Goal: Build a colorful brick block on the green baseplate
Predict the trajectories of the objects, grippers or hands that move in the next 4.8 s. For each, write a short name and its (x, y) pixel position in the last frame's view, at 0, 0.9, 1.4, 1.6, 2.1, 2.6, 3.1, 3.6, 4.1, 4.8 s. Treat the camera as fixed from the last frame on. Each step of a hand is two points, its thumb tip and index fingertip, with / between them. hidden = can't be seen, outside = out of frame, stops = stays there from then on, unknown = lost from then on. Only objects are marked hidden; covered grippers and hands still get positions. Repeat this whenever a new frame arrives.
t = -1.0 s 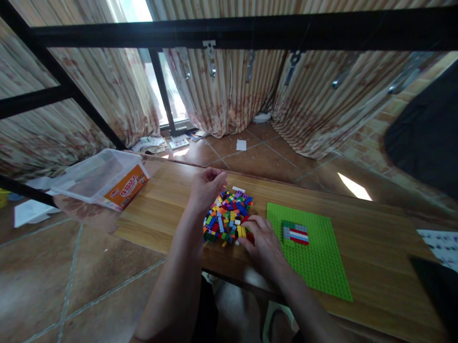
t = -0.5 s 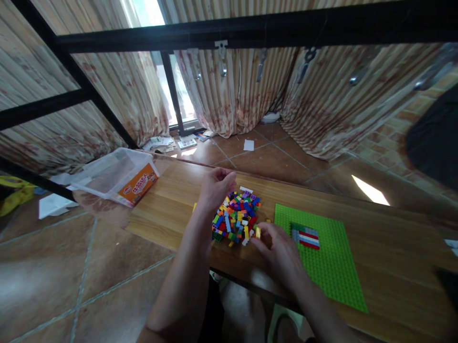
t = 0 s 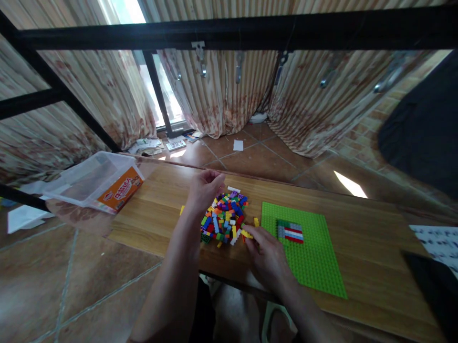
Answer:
blue brick: hidden hidden hidden hidden (284, 232) (303, 245) (291, 242) stops
left hand: (226, 176)/(223, 181) (218, 188)/(220, 190) (232, 211)/(232, 205) (234, 208)/(234, 202) (279, 240)/(288, 236) (280, 230)/(289, 219) (278, 237)/(281, 227) (280, 237)/(283, 231) (281, 237)/(282, 226) (287, 234)/(277, 217)
right hand: (249, 238)/(239, 229) (238, 234)/(239, 229) (248, 229)/(244, 227) (250, 228)/(244, 227) (297, 230)/(293, 222) (308, 246)/(306, 242) (299, 246)/(295, 243) (300, 245)/(295, 241) (299, 245)/(294, 242) (309, 243)/(309, 243)

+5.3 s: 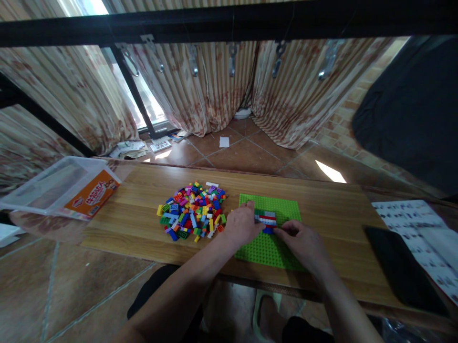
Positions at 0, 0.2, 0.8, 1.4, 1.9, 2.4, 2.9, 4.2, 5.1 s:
left hand: (263, 225)/(253, 209) (260, 222)/(254, 208) (263, 224)/(254, 208) (267, 226)/(254, 208) (267, 226)/(254, 208) (268, 228)/(254, 208) (239, 189)/(236, 185) (186, 171)/(188, 171) (225, 215)/(228, 213)
right hand: (276, 228)/(280, 232) (273, 233)/(272, 226) (278, 233)/(276, 232) (280, 230)/(277, 229) (275, 229)/(279, 231) (273, 228)/(279, 230) (287, 207)/(288, 214) (208, 233)/(206, 228) (226, 210)/(227, 211)

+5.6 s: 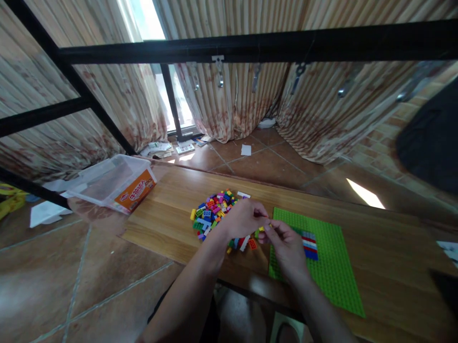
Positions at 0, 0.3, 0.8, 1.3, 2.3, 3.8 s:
tiny orange brick: (270, 220) (269, 221) (260, 207) (277, 220) (314, 236) hidden
left hand: (267, 220)/(268, 225) (263, 216)/(264, 220) (265, 205)/(261, 208) (284, 220)/(277, 224) (325, 239)/(315, 241) (283, 237)/(287, 240)
right hand: (265, 224)/(262, 225) (264, 223)/(262, 225) (259, 230)/(257, 228) (289, 226)/(282, 218) (311, 239)/(310, 234) (304, 249)/(301, 252)

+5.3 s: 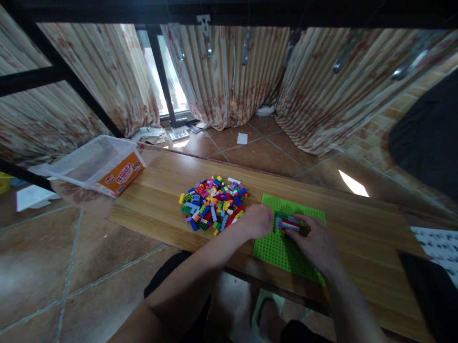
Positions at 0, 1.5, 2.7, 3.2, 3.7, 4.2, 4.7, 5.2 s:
left hand: (267, 222)/(272, 225) (288, 216)/(290, 220) (275, 222)/(278, 224) (276, 225)/(278, 222) stops
right hand: (287, 228)/(292, 219) (285, 224)/(283, 221) (294, 229)/(290, 228) (286, 236)/(284, 237) (288, 235)/(283, 237) (290, 236)/(286, 238) (288, 233)/(289, 234) (291, 232)/(293, 235)

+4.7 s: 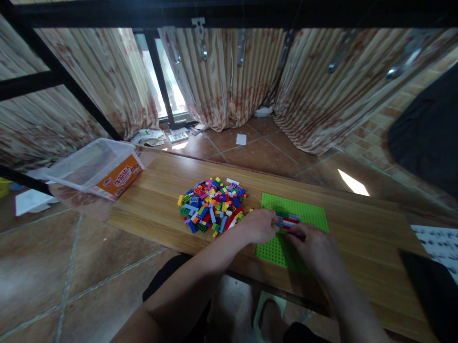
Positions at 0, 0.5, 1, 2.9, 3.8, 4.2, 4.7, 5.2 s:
small lime green brick: hidden hidden hidden hidden hidden hidden (220, 223) (250, 206)
left hand: (277, 229)/(278, 225) (277, 228)/(278, 225) (275, 230)/(277, 226) (285, 234)/(284, 208) (218, 162)/(217, 158) (213, 160)/(213, 158) (206, 161)/(207, 159) (249, 203)/(245, 205)
right hand: (288, 234)/(288, 235) (291, 232)/(292, 235) (287, 230)/(291, 233) (291, 235)/(292, 218) (235, 233)/(231, 226) (220, 234)/(217, 226) (220, 226)/(222, 224) (252, 203)/(250, 205)

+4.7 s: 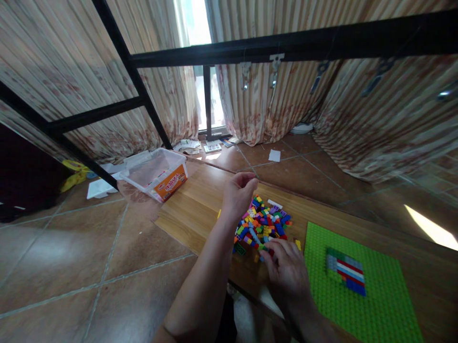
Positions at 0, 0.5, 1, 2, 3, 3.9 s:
multicolored stack of small bricks: hidden (299, 221) (294, 209) (321, 246) (319, 243) (315, 232)
small lime green brick: (263, 248) (303, 237) (315, 239) hidden hidden hidden
left hand: (259, 180)/(258, 178) (307, 235)/(300, 236) (305, 221)/(301, 222) (337, 251)/(318, 247) (337, 245)/(319, 242) (333, 243)/(330, 237)
right hand: (263, 251)/(263, 248) (308, 235)/(300, 235) (311, 241)/(309, 237) (316, 248)/(312, 239) (317, 250)/(312, 242) (329, 242)/(326, 234)

